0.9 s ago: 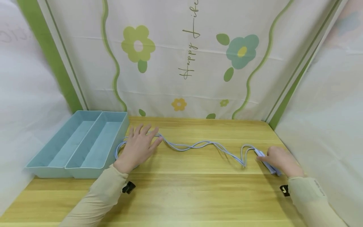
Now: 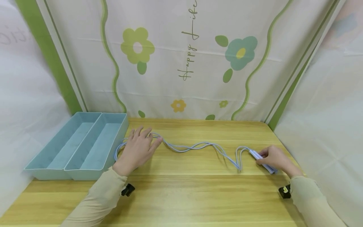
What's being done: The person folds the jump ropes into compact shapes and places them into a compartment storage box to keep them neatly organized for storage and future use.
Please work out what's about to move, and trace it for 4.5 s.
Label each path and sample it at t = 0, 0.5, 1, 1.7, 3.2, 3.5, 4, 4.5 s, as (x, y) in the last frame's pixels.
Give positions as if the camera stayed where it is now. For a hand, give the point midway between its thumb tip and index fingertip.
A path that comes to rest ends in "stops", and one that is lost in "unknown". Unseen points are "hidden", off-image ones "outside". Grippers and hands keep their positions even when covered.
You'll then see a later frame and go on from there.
light blue jump rope: (205, 144) (205, 145) (208, 144) (212, 138) (203, 130) (205, 124) (208, 121) (207, 115)
left hand: (156, 140) (157, 143) (164, 145) (176, 140) (206, 143) (204, 141) (193, 135) (189, 132)
right hand: (258, 161) (256, 154) (246, 143) (228, 139) (217, 139) (226, 131) (235, 126) (233, 126)

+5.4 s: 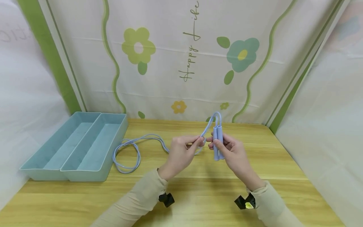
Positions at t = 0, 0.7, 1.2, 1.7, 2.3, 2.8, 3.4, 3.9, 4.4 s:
light blue jump rope: (217, 136) (214, 139) (215, 141) (227, 137) (228, 134) (224, 141) (208, 150) (208, 150) (211, 142)
left hand: (204, 140) (208, 145) (211, 151) (208, 156) (195, 154) (194, 149) (199, 142) (209, 150) (212, 145)
right hand: (213, 138) (209, 142) (206, 144) (221, 139) (226, 141) (222, 148) (208, 156) (208, 154) (212, 149)

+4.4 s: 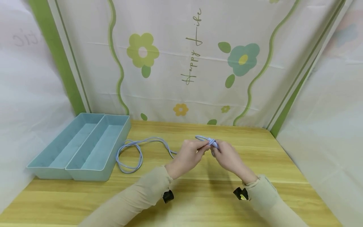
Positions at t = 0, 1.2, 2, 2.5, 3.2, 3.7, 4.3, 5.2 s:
light blue jump rope: (212, 143) (211, 143) (210, 139) (211, 138) (211, 139) (209, 146) (203, 153) (201, 158)
left hand: (212, 146) (207, 149) (209, 152) (207, 153) (197, 155) (190, 154) (192, 149) (197, 154)
right hand: (212, 151) (207, 148) (206, 145) (208, 145) (209, 147) (208, 154) (202, 160) (200, 167)

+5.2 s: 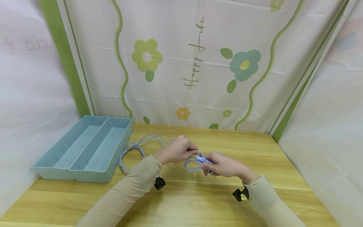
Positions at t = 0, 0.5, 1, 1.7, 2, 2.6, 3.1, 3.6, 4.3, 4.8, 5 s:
light blue jump rope: (202, 161) (207, 157) (209, 149) (208, 148) (208, 146) (208, 145) stops
right hand: (201, 170) (199, 161) (202, 150) (203, 148) (203, 149) (203, 149) (206, 146) stops

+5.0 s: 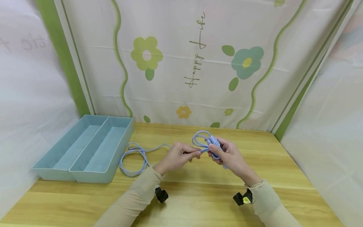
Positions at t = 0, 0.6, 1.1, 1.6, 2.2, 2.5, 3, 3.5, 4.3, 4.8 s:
light blue jump rope: (213, 143) (212, 145) (211, 149) (212, 153) (209, 161) (206, 163) (208, 155) (215, 147) (214, 143) (215, 144)
left hand: (201, 155) (199, 156) (196, 158) (196, 155) (200, 155) (202, 156) (204, 152) (210, 149) (208, 149) (210, 152)
right hand: (209, 146) (207, 150) (208, 154) (208, 159) (208, 169) (205, 171) (203, 160) (208, 149) stops

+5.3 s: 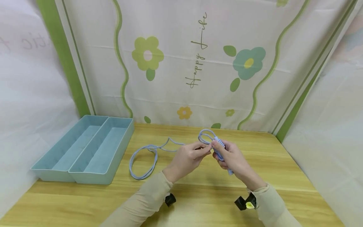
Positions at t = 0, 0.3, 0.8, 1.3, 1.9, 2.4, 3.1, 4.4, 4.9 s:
light blue jump rope: (220, 144) (221, 143) (224, 141) (225, 141) (218, 148) (217, 148) (217, 147) (212, 165) (210, 158)
left hand: (212, 152) (210, 152) (208, 151) (209, 154) (204, 155) (204, 155) (204, 156) (202, 155) (206, 152)
right hand: (212, 147) (215, 147) (218, 145) (218, 146) (212, 154) (212, 153) (215, 153) (212, 174) (206, 165)

